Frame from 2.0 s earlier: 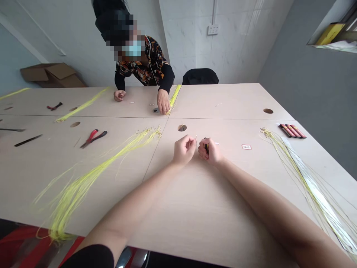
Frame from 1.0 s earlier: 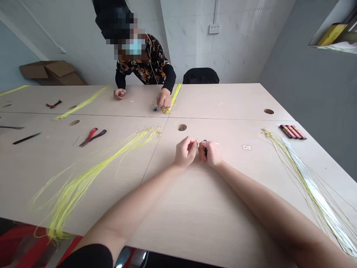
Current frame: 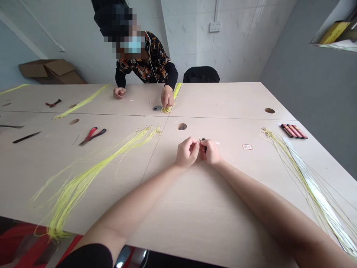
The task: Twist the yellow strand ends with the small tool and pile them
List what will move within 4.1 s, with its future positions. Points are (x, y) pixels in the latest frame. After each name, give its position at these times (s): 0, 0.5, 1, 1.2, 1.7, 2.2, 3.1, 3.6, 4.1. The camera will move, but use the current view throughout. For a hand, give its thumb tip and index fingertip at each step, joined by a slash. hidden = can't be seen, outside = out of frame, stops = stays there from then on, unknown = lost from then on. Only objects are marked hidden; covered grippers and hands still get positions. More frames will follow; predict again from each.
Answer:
small black and yellow tool: (204, 146) (203, 142) (214, 137) (213, 138) stops
left hand: (199, 142)/(196, 149) (198, 142)/(196, 149) (199, 142)/(194, 148) (200, 142)/(195, 149) (199, 143)/(194, 149) (197, 143)/(194, 148) (198, 145)/(197, 148) (201, 148)/(199, 151) (202, 151)/(201, 154)
right hand: (199, 141)/(205, 151) (197, 141)/(204, 153) (203, 137)/(204, 141) (201, 138)/(201, 141) (199, 139)/(199, 142) (200, 138)/(199, 142) (202, 140)/(202, 144) stops

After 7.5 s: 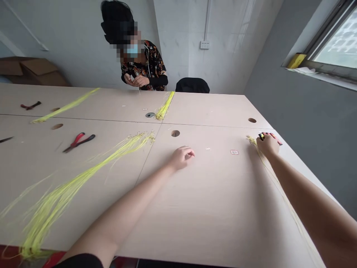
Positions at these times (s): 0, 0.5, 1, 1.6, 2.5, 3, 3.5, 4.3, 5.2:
small black and yellow tool: (262, 136) (234, 135) (227, 136) (222, 137) (219, 139) stops
left hand: (192, 156)/(193, 158) (191, 157)/(193, 160) (190, 155)/(191, 157) (147, 139)/(145, 138) (143, 135)/(145, 135) (145, 137)/(146, 138) (144, 137)/(145, 139) (148, 134)/(148, 138) (146, 135)/(147, 139)
right hand: (258, 140)/(258, 140) (228, 137)/(228, 137) (217, 136)/(218, 137) (212, 138)/(212, 140) (211, 141)/(210, 142) stops

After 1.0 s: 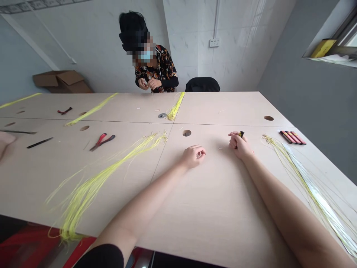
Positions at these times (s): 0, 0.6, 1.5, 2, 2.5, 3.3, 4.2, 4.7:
small black and yellow tool: (241, 135) (236, 136) (232, 137) stops
left hand: (202, 155)/(204, 157) (160, 138)/(159, 137) (157, 135)/(159, 135) (158, 137)/(159, 138) (158, 137)/(158, 139) (161, 134)/(161, 138) stops
right hand: (230, 135)/(232, 136) (225, 137)/(225, 139) (224, 140)/(223, 141) stops

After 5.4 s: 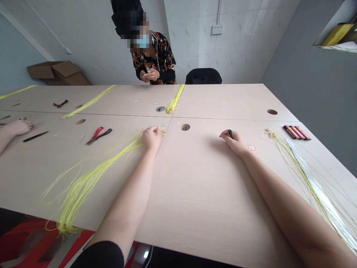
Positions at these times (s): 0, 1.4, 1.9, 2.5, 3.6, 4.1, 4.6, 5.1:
small black and yellow tool: (230, 134) (229, 134) (227, 138) (218, 145) stops
thin yellow strand: hidden (177, 129) (201, 143) (203, 146) (208, 149) stops
left hand: (158, 128)/(158, 132) (178, 128)/(176, 134) (202, 138)/(200, 144) (203, 140)/(202, 146) (210, 154)/(203, 151) (208, 153)/(206, 144) (205, 151)/(205, 144) (207, 153)/(206, 148)
right hand: (222, 136)/(221, 138) (221, 136)/(220, 139) (215, 140)/(213, 142) (207, 149)/(204, 148) (210, 148)/(211, 149) stops

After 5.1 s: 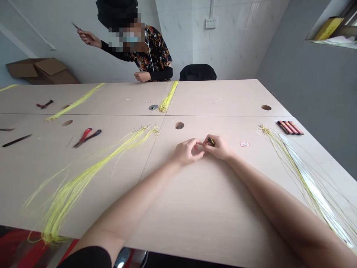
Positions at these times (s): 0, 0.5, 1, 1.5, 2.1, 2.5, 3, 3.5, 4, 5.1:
left hand: (201, 152)/(200, 146) (200, 146)/(198, 152) stops

